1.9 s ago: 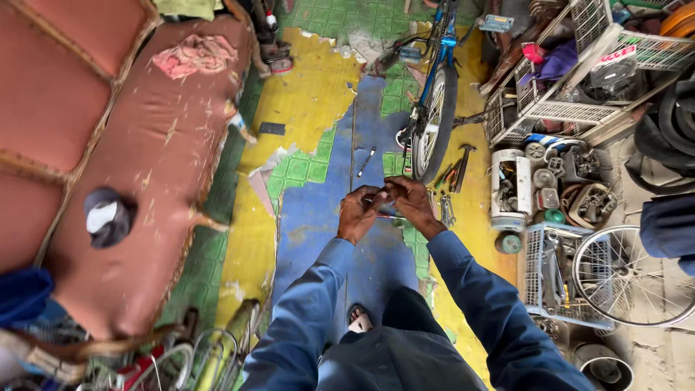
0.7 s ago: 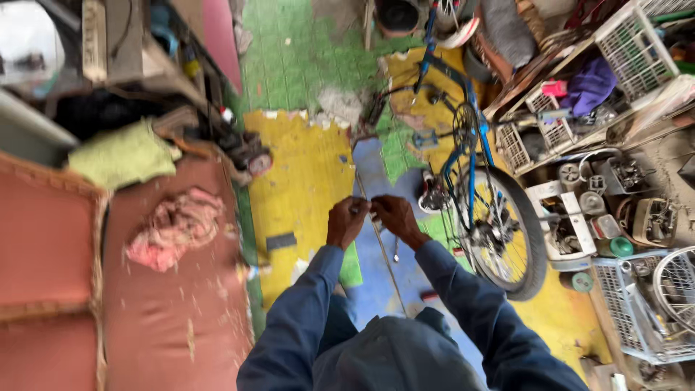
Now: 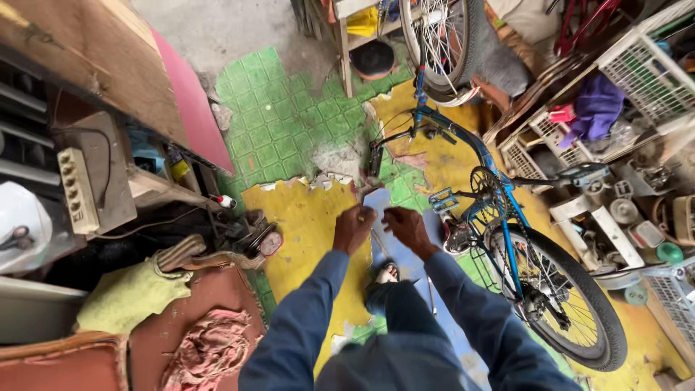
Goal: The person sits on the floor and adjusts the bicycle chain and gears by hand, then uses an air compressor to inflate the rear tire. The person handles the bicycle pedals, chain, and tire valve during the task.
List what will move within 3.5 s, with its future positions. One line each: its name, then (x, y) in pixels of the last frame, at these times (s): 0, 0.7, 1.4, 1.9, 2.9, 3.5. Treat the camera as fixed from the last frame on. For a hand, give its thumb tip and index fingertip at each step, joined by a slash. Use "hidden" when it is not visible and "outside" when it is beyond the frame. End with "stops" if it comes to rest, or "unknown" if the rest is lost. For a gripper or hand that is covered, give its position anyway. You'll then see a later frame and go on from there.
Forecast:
dark wooden block: (374, 161) (374, 161) (374, 161) (374, 161) (375, 164) (386, 170)
blue bicycle: (491, 185) (491, 185) (491, 185) (491, 185) (433, 116) (433, 121)
left hand: (376, 214)/(371, 214) (403, 125)/(399, 128) (401, 148)/(397, 147) (390, 165)/(386, 164) (402, 136)/(401, 134) (404, 135)/(402, 134)
right hand: (387, 214)/(385, 211) (412, 148)/(412, 149) (398, 172)/(399, 173) (392, 181)/(394, 180) (365, 172)/(379, 171) (393, 181)/(397, 173)

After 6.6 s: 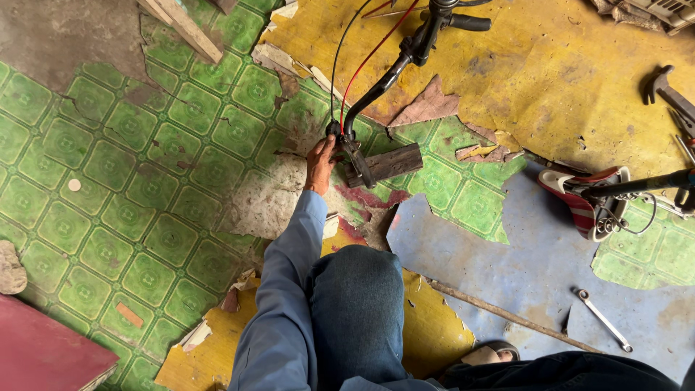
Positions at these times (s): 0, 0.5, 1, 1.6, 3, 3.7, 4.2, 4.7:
blue bicycle: (434, 22) outside outside outside outside outside stops
left hand: (331, 138)/(338, 138) (342, 153)/(341, 129) (334, 124)/(341, 122) (340, 122)/(344, 124) (346, 124)/(352, 127) (351, 131)/(351, 132) (354, 130)/(355, 134) (350, 136)/(346, 143)

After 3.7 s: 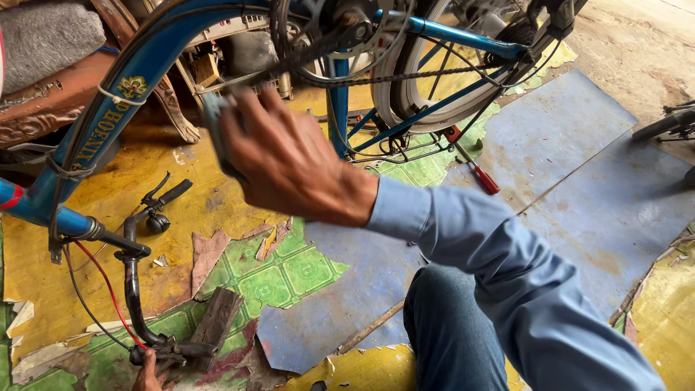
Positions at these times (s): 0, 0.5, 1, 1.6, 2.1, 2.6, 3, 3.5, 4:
bicycle pedal and crank: (223, 133) (371, 94) (483, 65) (287, 160) (401, 100) (504, 45) (311, 164) (418, 100) (533, 31)
left hand: (153, 339)/(161, 336) (155, 336)/(166, 333) (155, 343)/(163, 348) (154, 344)/(162, 352) (152, 342)/(161, 345) (155, 352)/(160, 349) (158, 347)/(165, 354) (155, 343)/(165, 346) (154, 343)/(163, 354)

